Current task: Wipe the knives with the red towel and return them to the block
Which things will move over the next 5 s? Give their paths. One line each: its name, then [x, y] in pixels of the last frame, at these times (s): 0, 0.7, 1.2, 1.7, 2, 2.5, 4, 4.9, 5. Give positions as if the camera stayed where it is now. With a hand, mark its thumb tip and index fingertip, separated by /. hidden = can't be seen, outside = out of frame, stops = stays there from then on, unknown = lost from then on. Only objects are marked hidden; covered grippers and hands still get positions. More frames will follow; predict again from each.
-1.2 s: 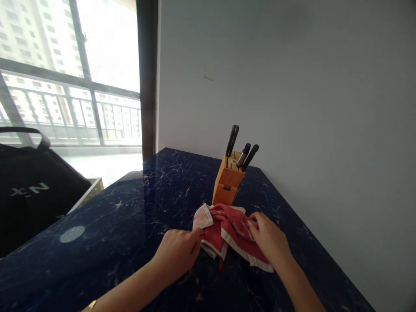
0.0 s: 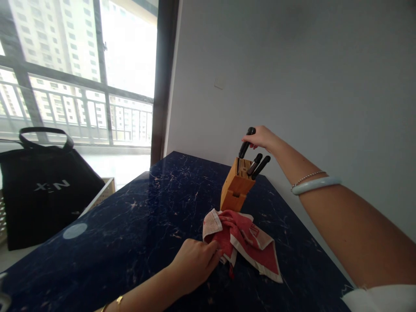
cleaver with black handle: [246, 146] [269, 118] [232, 199] [205, 216] [204, 215] [195, 192] [205, 225] [207, 233] [208, 234]
red towel with white border: [240, 238] [240, 238] [240, 238] [240, 238] [240, 238] [240, 238] [265, 244] [283, 246] [281, 245]
left hand: [221, 250]/[217, 254] [223, 252]/[217, 260] [235, 272]/[239, 282] [211, 216]/[221, 229] [209, 221]/[215, 218] [202, 215]/[206, 207] [196, 223]/[190, 228] [203, 230]/[196, 236] [204, 235]/[199, 237]
right hand: [242, 140]/[246, 142] [308, 119]/[299, 123] [280, 211]/[281, 203] [231, 258]/[217, 250] [231, 238]/[221, 218] [219, 247]/[217, 240] [236, 252]/[234, 243] [248, 227]/[246, 225] [245, 225]/[242, 224]

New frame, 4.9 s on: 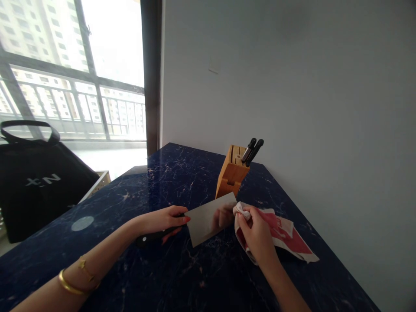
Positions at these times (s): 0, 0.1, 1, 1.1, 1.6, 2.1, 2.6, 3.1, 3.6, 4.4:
cleaver with black handle: [198, 221] [199, 222] [203, 218] [201, 218] [205, 216] [203, 217] [201, 217] [200, 218] [209, 222] [207, 222]
red towel with white border: [273, 231] [271, 230] [255, 229] [252, 228] [253, 225] [248, 228] [246, 229] [247, 232] [258, 237] [258, 236]
left hand: [193, 218]/[188, 224] [194, 223]/[190, 226] [198, 223]/[196, 212] [198, 222]/[196, 213] [199, 221]/[199, 209] [199, 224]/[201, 210] [199, 225]/[202, 209] [197, 227]/[203, 211] stops
right hand: [241, 214]/[240, 212] [238, 212]/[236, 211] [220, 215]/[216, 212] [216, 217]/[212, 216] [221, 209]/[217, 202] [215, 212]/[212, 202] [211, 215]/[205, 209] [210, 218]/[205, 221] [229, 209]/[223, 202] [227, 214]/[221, 212]

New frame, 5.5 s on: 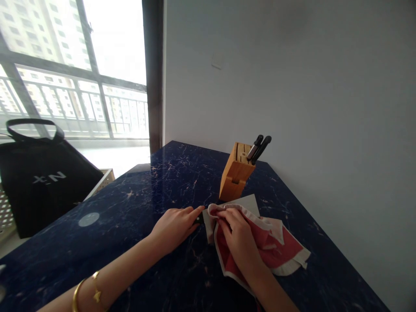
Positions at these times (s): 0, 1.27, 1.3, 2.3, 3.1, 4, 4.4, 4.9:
cleaver with black handle: [207, 218] [234, 207] [234, 206] [207, 218] [212, 217] [209, 216] stops
red towel with white border: [259, 241] [255, 238] [256, 238] [259, 242] [253, 239] [250, 247] [257, 244] [260, 245]
right hand: [220, 218]/[214, 215] [215, 220]/[206, 213] [215, 220]/[206, 213] [222, 216]/[213, 208] [254, 203]/[251, 196] [240, 214]/[231, 206] [223, 226]/[209, 216] [225, 222]/[215, 212]

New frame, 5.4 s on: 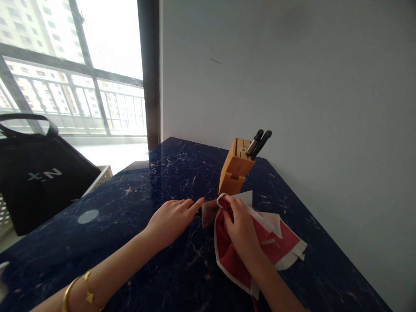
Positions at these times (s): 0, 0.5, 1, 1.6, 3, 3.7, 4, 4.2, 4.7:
right hand: [226, 209]/[221, 197] [223, 211]/[216, 199] [234, 205]/[228, 194] [253, 201]/[250, 191] [226, 218]/[216, 207] [225, 213]/[219, 203] [225, 217]/[214, 208] [234, 212]/[225, 200] [232, 215]/[220, 205]

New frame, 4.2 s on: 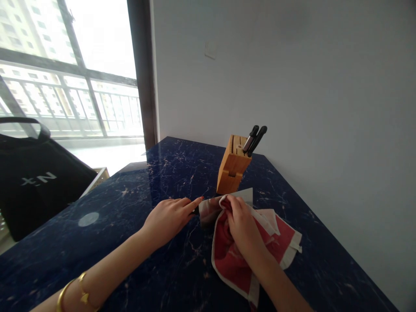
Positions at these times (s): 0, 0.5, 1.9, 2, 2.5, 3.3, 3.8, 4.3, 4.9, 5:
right hand: [232, 210]/[223, 198] [230, 213]/[218, 203] [220, 217]/[208, 208] [218, 219]/[206, 215] [222, 217]/[210, 206] [229, 213]/[219, 207] [225, 217]/[214, 211] [224, 217]/[213, 213] [230, 216]/[220, 214] [236, 211]/[225, 206]

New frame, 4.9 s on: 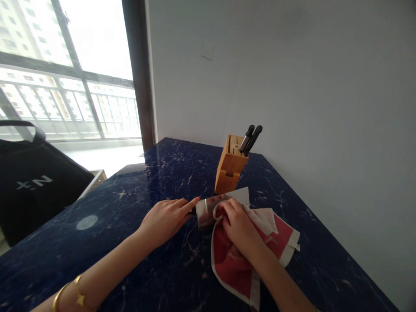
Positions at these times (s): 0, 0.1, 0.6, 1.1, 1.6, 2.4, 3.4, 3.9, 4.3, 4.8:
right hand: [228, 216]/[217, 214] [233, 211]/[223, 206] [232, 212]/[222, 210] [229, 212]/[218, 208] [231, 211]/[221, 206] [220, 216]/[211, 207] [234, 215]/[223, 214] [234, 216]/[223, 217] [223, 219]/[210, 219] [222, 221]/[209, 222]

